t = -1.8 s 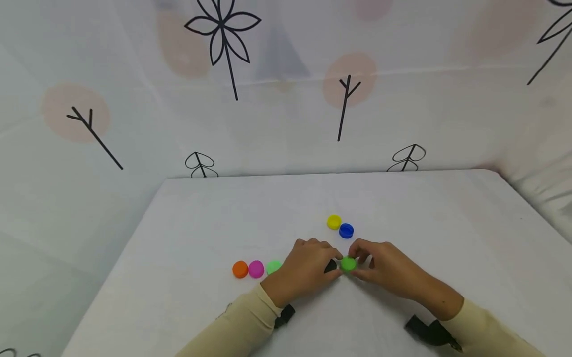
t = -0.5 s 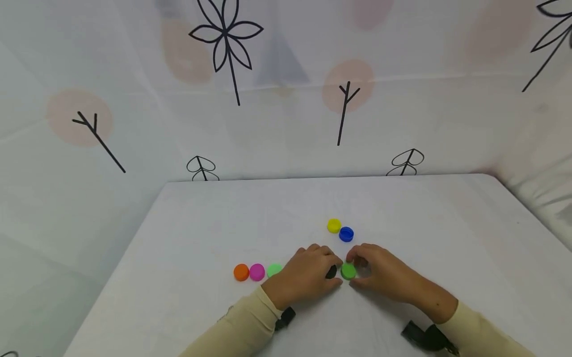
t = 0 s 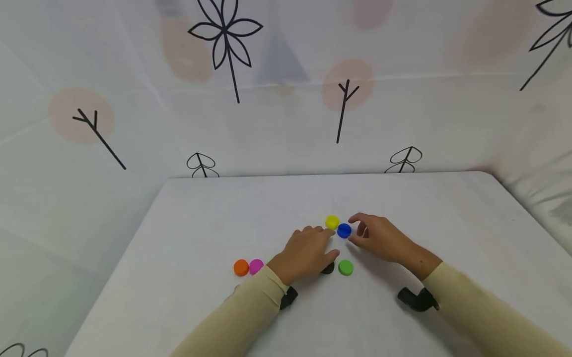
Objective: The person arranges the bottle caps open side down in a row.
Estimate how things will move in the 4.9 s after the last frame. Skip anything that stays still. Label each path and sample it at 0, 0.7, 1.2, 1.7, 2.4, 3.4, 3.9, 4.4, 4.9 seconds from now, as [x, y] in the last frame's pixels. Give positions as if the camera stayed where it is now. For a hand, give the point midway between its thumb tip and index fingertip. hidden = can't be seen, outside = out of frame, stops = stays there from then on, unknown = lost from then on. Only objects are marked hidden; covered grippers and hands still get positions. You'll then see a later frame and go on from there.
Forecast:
blue bottle cap: [344, 230] [343, 232] [345, 232] [350, 232] [356, 240] [365, 256] [365, 262] stops
left hand: [345, 245] [344, 237] [345, 231] [353, 231] [363, 242] [370, 260] [370, 267] stops
right hand: [357, 233] [352, 235] [354, 237] [360, 237] [366, 239] [376, 260] [374, 267] stops

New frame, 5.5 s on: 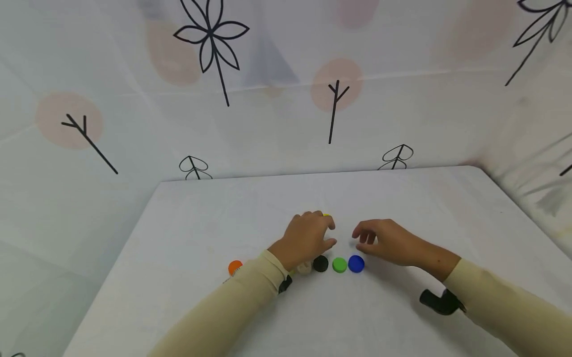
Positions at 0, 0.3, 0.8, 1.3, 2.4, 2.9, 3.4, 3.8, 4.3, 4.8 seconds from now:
yellow bottle cap: [326, 217] [326, 217] [325, 219] [326, 217] [327, 215] [332, 220] [339, 228] [348, 234] [363, 246] [374, 254]
left hand: [343, 237] [335, 223] [328, 219] [328, 220] [333, 219] [339, 222] [345, 229] [354, 238] [368, 251] [379, 256]
right hand: [363, 246] [352, 233] [340, 221] [337, 221] [338, 221] [344, 218] [347, 225] [358, 236] [371, 251] [382, 258]

